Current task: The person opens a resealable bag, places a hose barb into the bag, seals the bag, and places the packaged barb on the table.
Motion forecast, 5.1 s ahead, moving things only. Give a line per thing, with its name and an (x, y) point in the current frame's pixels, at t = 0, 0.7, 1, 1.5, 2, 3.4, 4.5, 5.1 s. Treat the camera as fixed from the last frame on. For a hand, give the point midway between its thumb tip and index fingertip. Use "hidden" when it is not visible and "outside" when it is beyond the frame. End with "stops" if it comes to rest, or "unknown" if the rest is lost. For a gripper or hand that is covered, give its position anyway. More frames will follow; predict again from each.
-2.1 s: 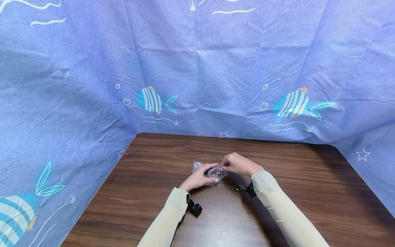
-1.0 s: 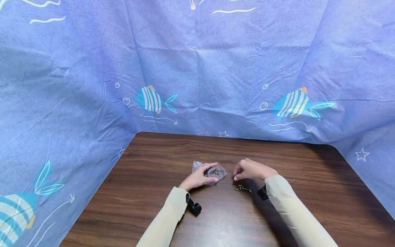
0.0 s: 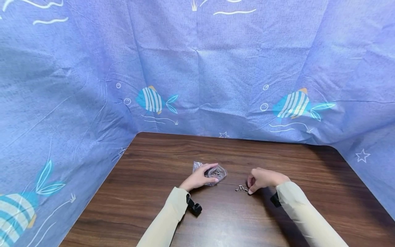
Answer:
small metal hose barb: (250, 191) (249, 188) (247, 186) (241, 180) (233, 174) (222, 168) hidden hidden
right hand: (251, 194) (253, 193) (252, 190) (244, 182) (235, 175) (223, 171) (242, 187) (249, 193)

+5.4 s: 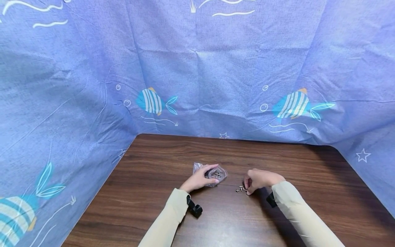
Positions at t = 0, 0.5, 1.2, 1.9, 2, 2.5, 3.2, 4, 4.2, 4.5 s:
small metal hose barb: (246, 190) (246, 190) (240, 182) (230, 174) (228, 172) (223, 170) (222, 171) hidden hidden hidden
right hand: (250, 194) (251, 193) (245, 184) (231, 176) (229, 176) (224, 174) (224, 175) (237, 184) (240, 186) (244, 189)

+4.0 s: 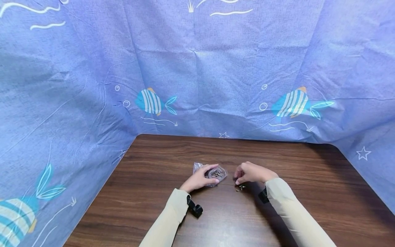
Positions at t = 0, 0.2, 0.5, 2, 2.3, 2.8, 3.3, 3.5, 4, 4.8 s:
small metal hose barb: (243, 187) (243, 187) (242, 187) (233, 176) (229, 173) (223, 169) (219, 170) hidden hidden hidden
right hand: (237, 183) (240, 185) (244, 188) (235, 178) (230, 175) (225, 173) (221, 173) (222, 173) (226, 177) (239, 185)

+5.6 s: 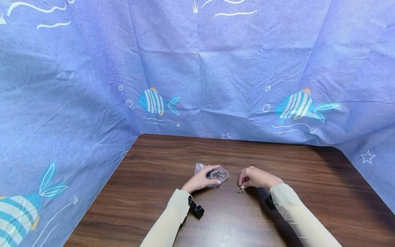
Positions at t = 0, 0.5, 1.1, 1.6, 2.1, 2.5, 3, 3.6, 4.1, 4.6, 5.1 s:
small metal hose barb: (242, 187) (240, 186) (235, 180) (230, 172) (223, 170) (222, 170) hidden hidden hidden hidden hidden
right hand: (242, 189) (242, 187) (238, 182) (230, 174) (225, 172) (224, 173) (227, 177) (236, 189) (242, 194) stops

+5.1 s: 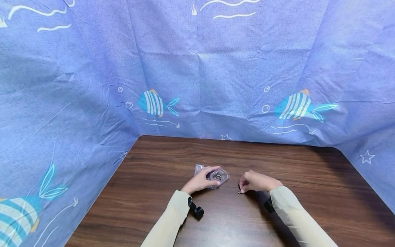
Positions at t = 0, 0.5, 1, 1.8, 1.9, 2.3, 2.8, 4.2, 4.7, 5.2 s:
small metal hose barb: (241, 191) (238, 187) (231, 177) (222, 170) (222, 170) (221, 170) hidden hidden hidden hidden
right hand: (242, 194) (239, 188) (231, 179) (224, 173) (223, 173) (221, 173) (224, 176) (239, 195) (240, 195) (237, 193)

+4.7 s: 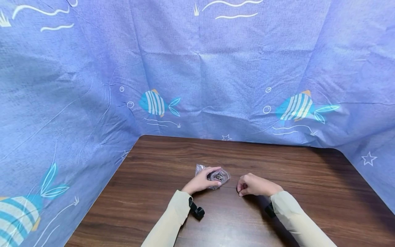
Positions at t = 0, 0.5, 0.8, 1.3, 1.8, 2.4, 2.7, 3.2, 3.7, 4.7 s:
clear resealable plastic bag: (216, 177) (216, 177) (216, 177) (215, 177) (215, 178) (215, 177) (215, 179) (216, 179) (216, 179) (215, 187)
small metal hose barb: (239, 193) (237, 191) (234, 186) (229, 178) (225, 174) (224, 174) hidden hidden hidden hidden
left hand: (221, 177) (221, 177) (222, 177) (222, 177) (222, 177) (222, 177) (221, 173) (219, 167) (222, 171) (220, 172)
right hand: (241, 196) (238, 193) (235, 188) (230, 180) (225, 175) (225, 176) (225, 177) (225, 185) (222, 189) (229, 183)

